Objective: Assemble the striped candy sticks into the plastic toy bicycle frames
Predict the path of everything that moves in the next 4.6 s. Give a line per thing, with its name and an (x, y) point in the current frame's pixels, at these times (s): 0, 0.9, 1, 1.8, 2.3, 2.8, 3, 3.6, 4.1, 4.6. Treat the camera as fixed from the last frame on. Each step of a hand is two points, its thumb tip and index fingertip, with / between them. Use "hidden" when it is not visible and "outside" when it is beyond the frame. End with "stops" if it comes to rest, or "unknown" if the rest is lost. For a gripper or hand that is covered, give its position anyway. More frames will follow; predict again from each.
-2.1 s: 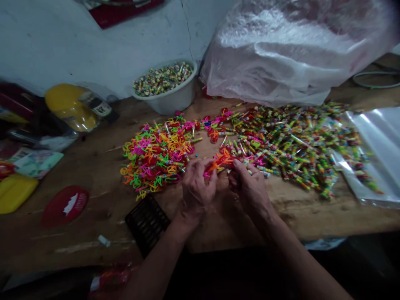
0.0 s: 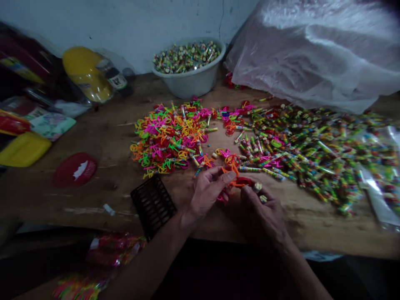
orange toy bicycle with red wheels: (232, 181) (232, 190) (232, 192) (233, 203) (167, 143) hidden hidden hidden hidden hidden
orange and pink toy bicycle with red wheels: (232, 165) (231, 178) (232, 178) (230, 190) (225, 194) (229, 188) (223, 185) (228, 185) (230, 189) (231, 190)
striped candy stick: hidden (239, 190) (239, 192) (237, 203) (184, 142) hidden hidden hidden hidden hidden
striped candy stick: hidden hidden hidden hidden (277, 192) (249, 205) (242, 205) (235, 188) (237, 192) (243, 195)
left hand: (233, 174)/(234, 174) (230, 190)/(235, 191) (230, 190)/(235, 192) (235, 203)/(239, 208) (175, 141)/(170, 139) (230, 206)/(228, 191) (217, 192)/(221, 181) (228, 187)/(227, 187) (228, 195)/(233, 196) (229, 194)/(235, 195)

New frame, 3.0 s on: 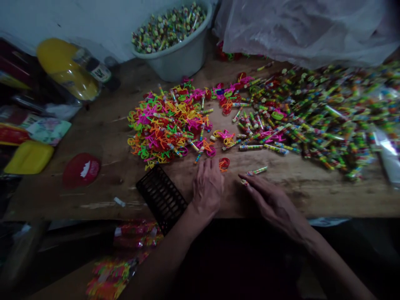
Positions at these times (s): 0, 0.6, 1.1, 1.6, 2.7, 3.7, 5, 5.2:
orange and pink toy bicycle with red wheels: (223, 166) (227, 164) (230, 169) (231, 169) (237, 165) (201, 159) hidden hidden
pink toy bicycle with yellow wheels: (224, 138) (224, 138) (224, 138) (224, 138) (224, 138) (224, 138) (231, 143) (231, 156)
striped candy stick: (244, 182) (235, 166) (238, 171) (244, 172) (244, 169) (204, 168) hidden hidden
left hand: (218, 173)/(221, 162) (227, 166)/(227, 166) (228, 174)/(234, 175) (229, 173)/(236, 173) (240, 173)/(241, 172) (202, 166)/(205, 164) (230, 153)/(233, 149) (237, 159)/(239, 157)
right hand: (249, 189)/(240, 177) (240, 173)/(234, 165) (243, 177)/(239, 170) (247, 176)/(244, 169) (250, 176)/(244, 168) (221, 172)/(211, 160) (236, 141)/(236, 140) (245, 162)/(236, 157)

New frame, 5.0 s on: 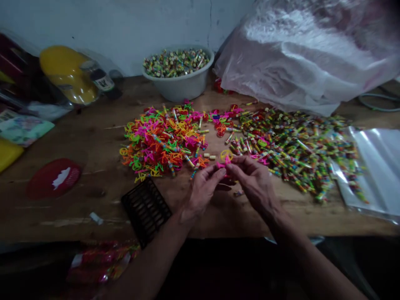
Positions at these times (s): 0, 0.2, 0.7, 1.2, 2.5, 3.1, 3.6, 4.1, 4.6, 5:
pink toy bicycle with yellow wheels: (224, 163) (224, 174) (226, 180) (226, 189) (143, 134) hidden hidden hidden hidden hidden
pink toy bicycle with green and red wheels: hidden hidden hidden hidden hidden hidden hidden (225, 111) (224, 119) (223, 171)
left hand: (225, 171)/(227, 167) (230, 177)/(231, 175) (227, 181)/(228, 183) (226, 187)/(233, 191) (160, 135)/(151, 130) (218, 126)/(219, 126) (223, 128)/(224, 126) (187, 120)/(187, 121) (195, 137)/(196, 136) (209, 160)/(209, 158)
right hand: (230, 161)/(230, 161) (237, 181)/(229, 175) (245, 191)/(239, 184) (242, 195)/(237, 186) (237, 175)/(230, 166) (243, 181)/(238, 175) (250, 187)/(243, 177) (234, 114)/(232, 116) (234, 121)/(230, 122) (238, 172)/(227, 161)

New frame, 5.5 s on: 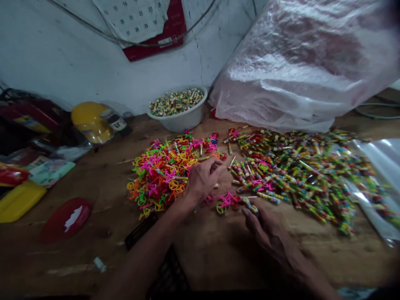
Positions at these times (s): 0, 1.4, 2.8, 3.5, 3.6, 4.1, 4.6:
red and orange toy bicycle: (220, 157) (234, 208) (236, 219) hidden hidden hidden hidden
pink toy bicycle with a dark blue wheel: (214, 141) (214, 141) (214, 141) (214, 141) (214, 141) (212, 151) (218, 163)
striped candy stick: (248, 203) (242, 206) (240, 211) hidden hidden hidden hidden
striped candy stick: hidden (261, 211) (257, 222) (257, 195) (247, 175) (256, 169) (265, 163)
left hand: (227, 171)/(226, 167) (233, 205)/(238, 205) (235, 210)/(237, 206) (173, 143)/(172, 133) (203, 141)/(206, 138) (203, 151)/(206, 151) unknown
right hand: (246, 215)/(240, 207) (246, 210)/(241, 205) (251, 219)/(246, 204) (246, 194)/(238, 190) (244, 174)/(235, 170) (228, 141)/(226, 143) (254, 163)/(252, 154)

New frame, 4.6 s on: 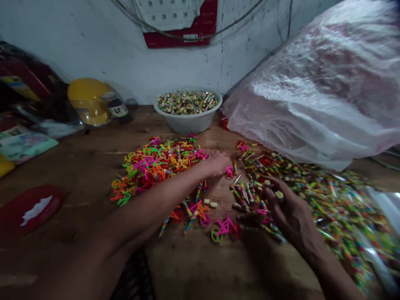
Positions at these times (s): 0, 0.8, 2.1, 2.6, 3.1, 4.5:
pink toy bicycle with a dark blue wheel: (221, 179) (237, 230) (243, 258) (229, 237) hidden hidden
pink toy bicycle with green and red wheels: (225, 229) (225, 229) (225, 229) (225, 229) (225, 229) (233, 225)
striped candy stick: (279, 195) (278, 252) outside (279, 286) (263, 255) (250, 242)
striped candy stick: (267, 183) (250, 231) (258, 259) (253, 245) hidden hidden
right hand: (267, 193)/(264, 180) (258, 240)/(250, 231) (273, 284)/(259, 264) (264, 260)/(260, 238) (244, 242)/(238, 233) (252, 250)/(245, 236)

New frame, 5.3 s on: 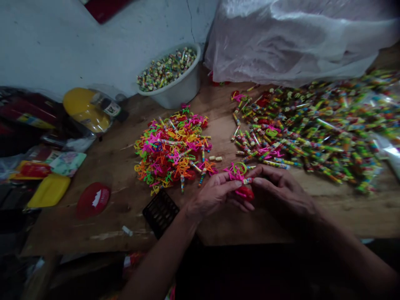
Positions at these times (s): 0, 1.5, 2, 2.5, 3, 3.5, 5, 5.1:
pink toy bicycle with red and green wheels: (262, 154) (235, 169) (232, 177) (236, 184) (245, 191) (243, 197) hidden hidden
pink and yellow toy bicycle: (236, 97) (236, 97) (236, 97) (236, 97) (236, 97) (236, 97) hidden (230, 112)
striped candy stick: hidden (249, 168) (243, 175) (244, 181) (252, 188) (249, 194) hidden hidden
left hand: (245, 184)/(248, 185) (232, 173)/(229, 169) (233, 176)/(235, 178) (235, 180)/(239, 184) (244, 187)/(246, 194) (243, 190)/(243, 197) unknown
right hand: (255, 180)/(248, 181) (260, 173)/(255, 170) (252, 181)/(242, 171) (249, 185)/(243, 180) (257, 191)/(251, 187) (254, 197)/(247, 192) (264, 170)/(261, 156) (261, 171)/(258, 160)

